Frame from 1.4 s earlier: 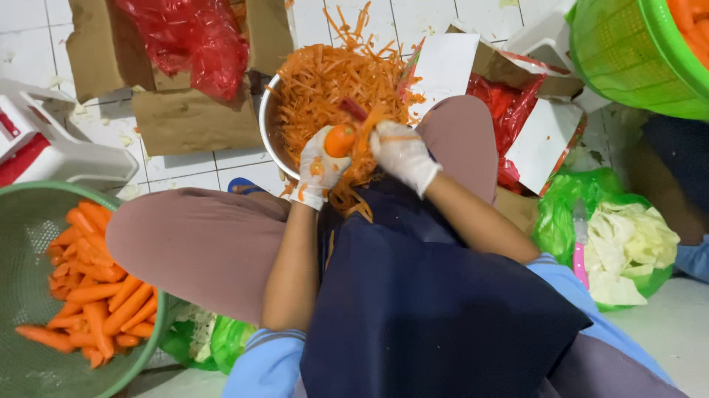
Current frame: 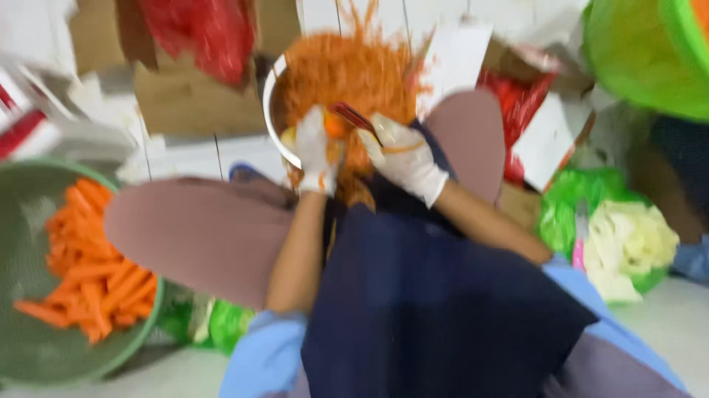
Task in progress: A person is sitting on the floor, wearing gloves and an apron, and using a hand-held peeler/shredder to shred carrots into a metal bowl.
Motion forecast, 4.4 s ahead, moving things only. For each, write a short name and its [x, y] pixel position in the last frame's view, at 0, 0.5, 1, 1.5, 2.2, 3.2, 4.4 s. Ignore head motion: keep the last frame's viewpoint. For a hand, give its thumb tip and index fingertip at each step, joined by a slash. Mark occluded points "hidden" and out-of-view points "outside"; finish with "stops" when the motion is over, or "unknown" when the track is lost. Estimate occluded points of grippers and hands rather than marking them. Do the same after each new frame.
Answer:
red hand-held peeler: [357, 119] [369, 98] [368, 93] [388, 121] [391, 92] [376, 126] hidden
tapered orange carrot: [333, 126] [339, 128] [335, 113] [341, 127] [354, 132] [356, 118] hidden
left hand: [327, 129]/[327, 125] [334, 110]/[329, 101] [344, 132]/[338, 125] [292, 116]/[333, 110] [359, 152]/[353, 137] [352, 109]/[354, 109] [375, 117]/[376, 112]
right hand: [359, 145]/[371, 127] [374, 124]/[385, 110] [365, 113]/[378, 97] [365, 121]/[369, 122] [392, 117]/[403, 107] [345, 163]/[359, 130] [498, 113]/[492, 112]

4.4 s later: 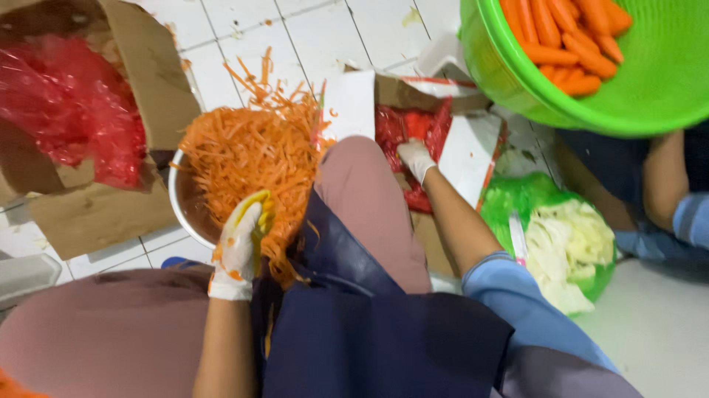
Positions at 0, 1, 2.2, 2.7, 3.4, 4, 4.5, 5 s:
red hand-held peeler: hidden hidden [377, 147] [264, 226] [242, 254] [232, 200] [240, 189] [236, 196]
slender orange carrot: hidden hidden [334, 161] [233, 227] [211, 223] [229, 236] stops
left hand: [259, 212]/[265, 200] [241, 220]/[244, 213] [261, 213]/[264, 196] [200, 216]/[212, 196] [181, 219]/[191, 204] [203, 224]/[214, 205] [213, 222]/[224, 208] [214, 221]/[232, 210]
right hand: [403, 157]/[400, 153] [396, 132]/[408, 131] [360, 179]/[359, 166] [251, 255]/[255, 232] [258, 270]/[258, 252] [243, 222]/[248, 203] [254, 213]/[262, 200] [248, 219]/[260, 199]

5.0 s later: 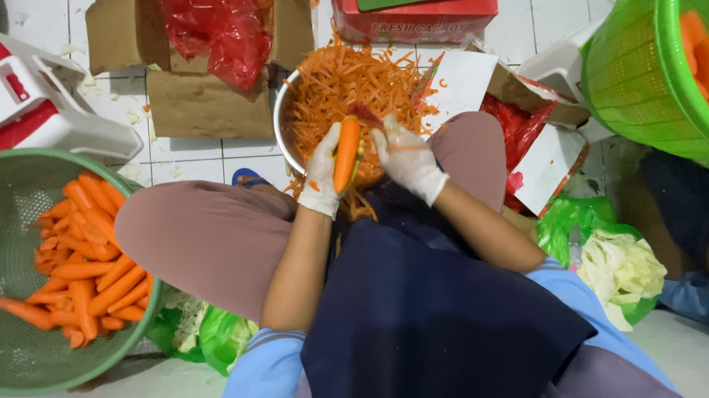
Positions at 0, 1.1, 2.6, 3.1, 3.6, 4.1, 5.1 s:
red hand-held peeler: [369, 116] [359, 144] [348, 157] [362, 131] [380, 110] [351, 150] [365, 145]
slender orange carrot: [347, 154] [339, 154] [337, 142] [338, 150] [351, 160] [342, 155] [341, 150]
left hand: [340, 132]/[353, 130] [335, 131]/[346, 127] [327, 124]/[335, 114] [331, 132]/[344, 130] [346, 141]/[361, 133] [334, 130]/[350, 130] [336, 128]/[345, 117]
right hand: [374, 139]/[384, 127] [365, 167]/[375, 160] [357, 178]/[369, 180] [373, 159]/[380, 156] [388, 135]/[395, 128] [363, 174]/[370, 159] [368, 165]/[379, 164]

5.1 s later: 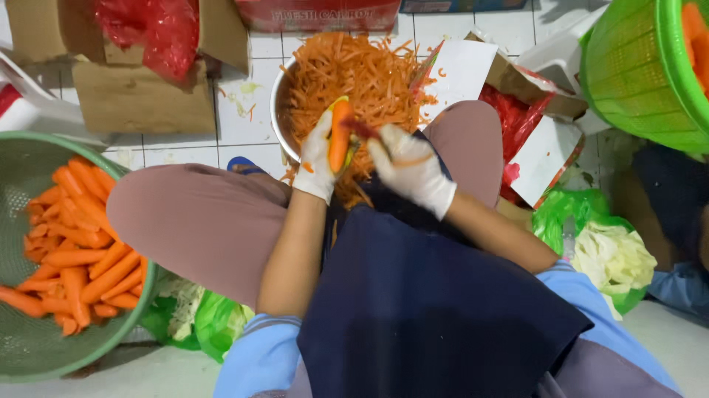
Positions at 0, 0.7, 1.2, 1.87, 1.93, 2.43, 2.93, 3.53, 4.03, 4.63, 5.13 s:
red hand-held peeler: [363, 130] [352, 159] [370, 111] [366, 114] [378, 105] [364, 118] [380, 109] [392, 121] [395, 108] [423, 136] [574, 136]
slender orange carrot: [339, 136] [340, 131] [355, 147] [349, 127] [355, 122] [348, 131] [336, 128] [364, 147] [355, 136] [397, 142] [522, 137]
left hand: [333, 113]/[343, 102] [331, 114]/[354, 118] [366, 145]/[365, 127] [358, 153]/[350, 126] [355, 157]/[350, 129] [344, 150]/[345, 125] [343, 120]/[346, 126] [387, 165]/[381, 132] [362, 150]/[354, 142] [392, 178]/[389, 154] [468, 166]/[471, 133]
right hand: [367, 151]/[378, 150] [364, 175]/[371, 169] [378, 137]/[388, 119] [383, 133]/[391, 132] [385, 132]/[394, 126] [374, 141]/[385, 128] [378, 134]/[388, 122] [369, 149]/[378, 124] [392, 130]/[405, 116] [393, 155]/[401, 146] [549, 129]/[548, 130]

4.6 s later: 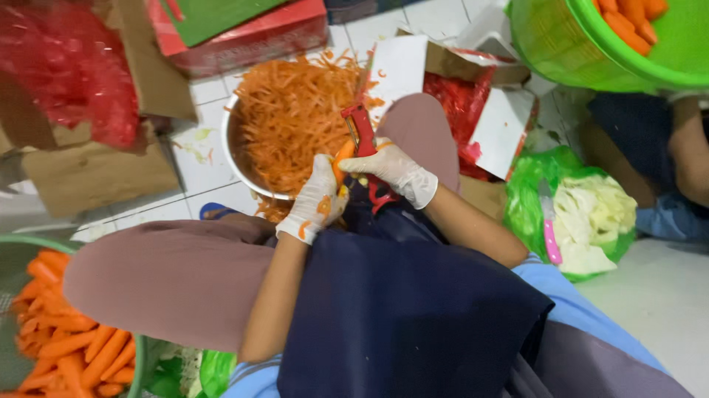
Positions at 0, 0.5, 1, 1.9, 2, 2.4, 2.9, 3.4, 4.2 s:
red hand-held peeler: [366, 149] [501, 116] [595, 72] hidden hidden hidden [452, 110] [394, 124] [310, 170]
slender orange carrot: [343, 160] [453, 129] hidden hidden hidden hidden hidden hidden hidden
thick orange carrot: hidden hidden hidden hidden hidden hidden hidden [365, 116] [287, 161]
left hand: [350, 195]/[340, 173] [412, 168]/[408, 136] [382, 142]/[383, 127] [318, 154]/[316, 144] [322, 153]/[318, 142] [328, 153]/[323, 143] [323, 157]/[317, 142] [317, 146]/[332, 145] [267, 144]/[276, 142]
right hand: [342, 175]/[348, 163] [475, 116]/[477, 116] [572, 64]/[578, 66] [437, 117]/[439, 113] [444, 114]/[448, 107] [440, 119]/[443, 110] [443, 138]/[451, 114] [364, 145]/[359, 118] [317, 198]/[323, 177]

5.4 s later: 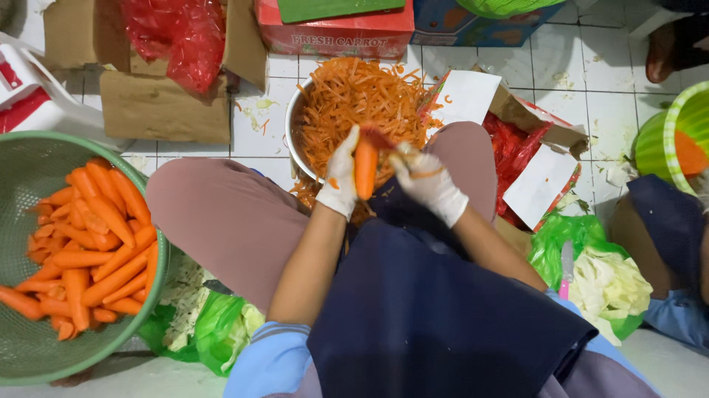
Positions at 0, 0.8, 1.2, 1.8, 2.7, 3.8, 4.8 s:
red hand-held peeler: [380, 140] [381, 116] [356, 169] [361, 153] [373, 132] [376, 116] [386, 91]
thick orange carrot: [366, 164] [359, 162] [348, 147] [350, 152] [342, 145] [345, 150] [344, 157]
left hand: [361, 132]/[376, 140] [352, 134]/[364, 136] [340, 127]/[351, 135] [341, 131]/[355, 138] [330, 128]/[349, 133] [336, 131]/[351, 128] [340, 134]/[353, 126]
right hand: [384, 165]/[390, 149] [392, 145]/[394, 136] [372, 194]/[372, 181] [377, 180]/[383, 171] [380, 159]/[392, 162] [394, 153]/[400, 154] [394, 126]/[403, 120]

